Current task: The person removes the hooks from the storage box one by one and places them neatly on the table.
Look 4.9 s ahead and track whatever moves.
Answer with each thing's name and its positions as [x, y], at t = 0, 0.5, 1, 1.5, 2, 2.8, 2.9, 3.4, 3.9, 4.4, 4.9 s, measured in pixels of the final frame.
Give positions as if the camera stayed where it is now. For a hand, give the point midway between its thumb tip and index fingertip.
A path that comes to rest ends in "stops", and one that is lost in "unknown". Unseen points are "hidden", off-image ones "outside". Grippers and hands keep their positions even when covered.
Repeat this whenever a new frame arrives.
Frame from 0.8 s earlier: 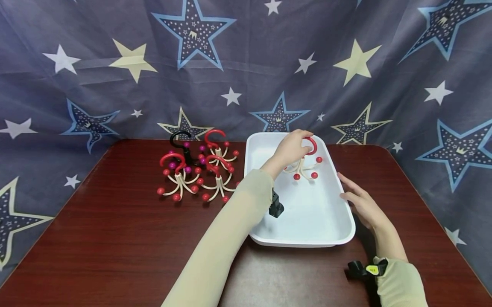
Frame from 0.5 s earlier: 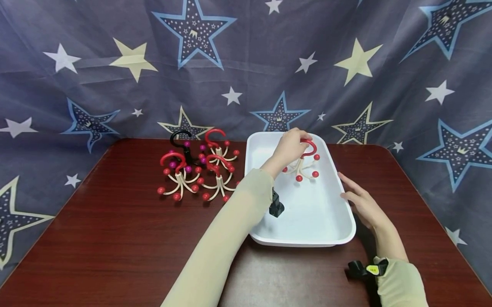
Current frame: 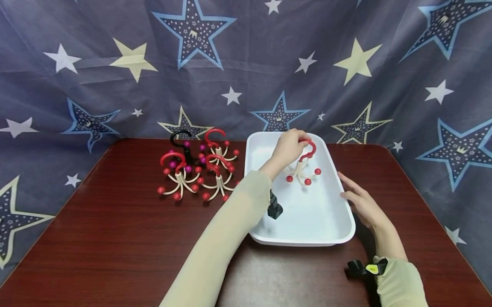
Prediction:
cream multi-prong hanger with red hook and red ball tips: [301, 166] [300, 164] [290, 167] [276, 170] [258, 180] [218, 187] [213, 188] [195, 190] [193, 194] [192, 199] [192, 201]
left hand: [303, 141] [303, 136] [293, 137] [278, 141] [258, 149] [213, 157] [207, 158] [189, 162] [187, 168] [186, 175] [183, 180]

